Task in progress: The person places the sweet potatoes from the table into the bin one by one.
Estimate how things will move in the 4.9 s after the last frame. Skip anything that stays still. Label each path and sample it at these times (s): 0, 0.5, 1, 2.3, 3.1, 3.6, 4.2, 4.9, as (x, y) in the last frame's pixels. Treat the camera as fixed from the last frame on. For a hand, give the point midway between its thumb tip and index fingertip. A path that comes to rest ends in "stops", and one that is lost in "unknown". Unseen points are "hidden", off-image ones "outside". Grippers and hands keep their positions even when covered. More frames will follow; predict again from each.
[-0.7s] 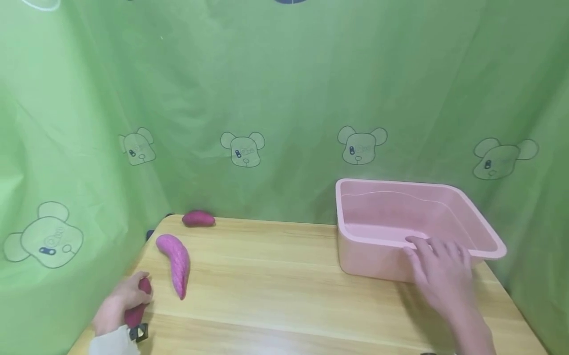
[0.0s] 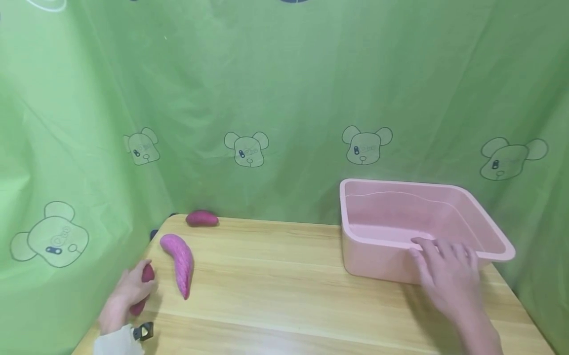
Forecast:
dark magenta sweet potato: (141, 290) (143, 278) (145, 273) (159, 255) (170, 250) (181, 246) (184, 241) (195, 238)
left hand: (169, 268) (168, 257) (168, 253) (179, 239) (192, 235) (202, 232) (206, 228) (216, 225)

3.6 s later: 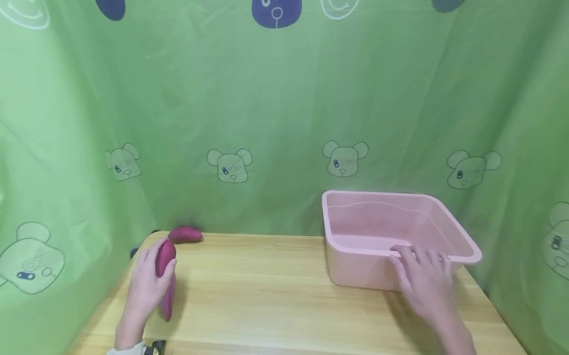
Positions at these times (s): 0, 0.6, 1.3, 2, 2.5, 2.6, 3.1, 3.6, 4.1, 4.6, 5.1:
dark magenta sweet potato: (164, 261) (168, 257) (179, 252) (192, 242) (198, 239) (199, 238) (205, 235) (214, 232) (227, 232) (234, 227) (240, 228)
left hand: (186, 247) (190, 243) (201, 239) (215, 231) (221, 228) (221, 227) (226, 224) (236, 222) (250, 222) (256, 219) (263, 220)

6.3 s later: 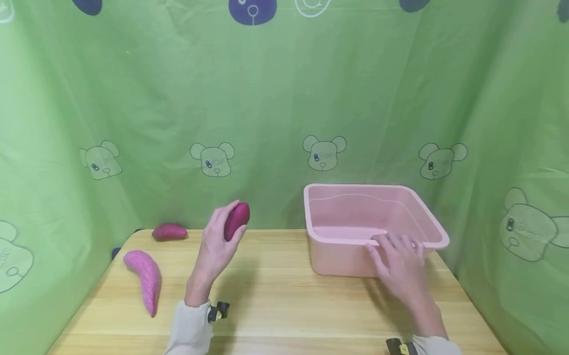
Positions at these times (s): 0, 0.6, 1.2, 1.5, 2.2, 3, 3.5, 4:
dark magenta sweet potato: (235, 222) (243, 221) (250, 220) (251, 220) (260, 219) (270, 218) (276, 218) (285, 217)
left hand: (257, 213) (265, 213) (271, 212) (272, 212) unknown

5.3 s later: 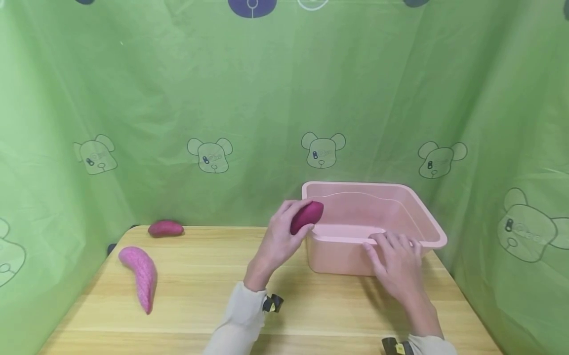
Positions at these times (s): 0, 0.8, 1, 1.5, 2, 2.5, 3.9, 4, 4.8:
dark magenta sweet potato: (306, 218) (316, 216) (317, 215) (321, 214) (326, 215) (331, 215) (335, 232) (336, 224) (323, 227)
left hand: (326, 211) (337, 212) (334, 209) (335, 210) (341, 211) (347, 212) (357, 218) (357, 219) (349, 218)

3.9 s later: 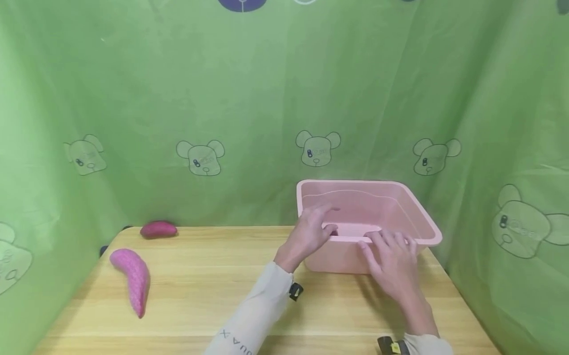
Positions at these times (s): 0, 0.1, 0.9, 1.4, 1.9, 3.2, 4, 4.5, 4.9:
dark magenta sweet potato: (330, 231) (330, 223) (317, 225) stops
left hand: (352, 217) (351, 217) (344, 217) (330, 217) (306, 219) (263, 223) (244, 224) (224, 222) (213, 222)

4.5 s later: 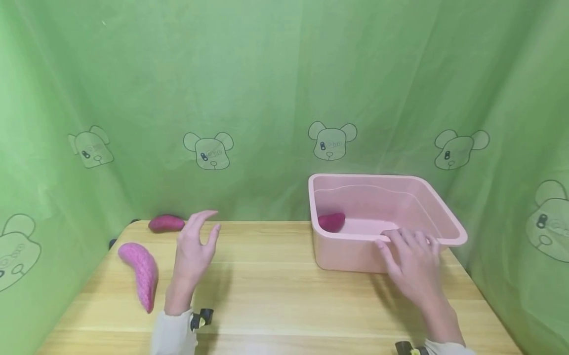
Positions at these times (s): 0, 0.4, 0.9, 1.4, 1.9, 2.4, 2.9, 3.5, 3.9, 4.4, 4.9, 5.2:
left hand: (233, 218) (221, 218) (212, 219) (196, 220) (182, 224) (173, 227) (167, 234) (164, 241) (166, 243) (162, 249) (159, 256) (159, 259)

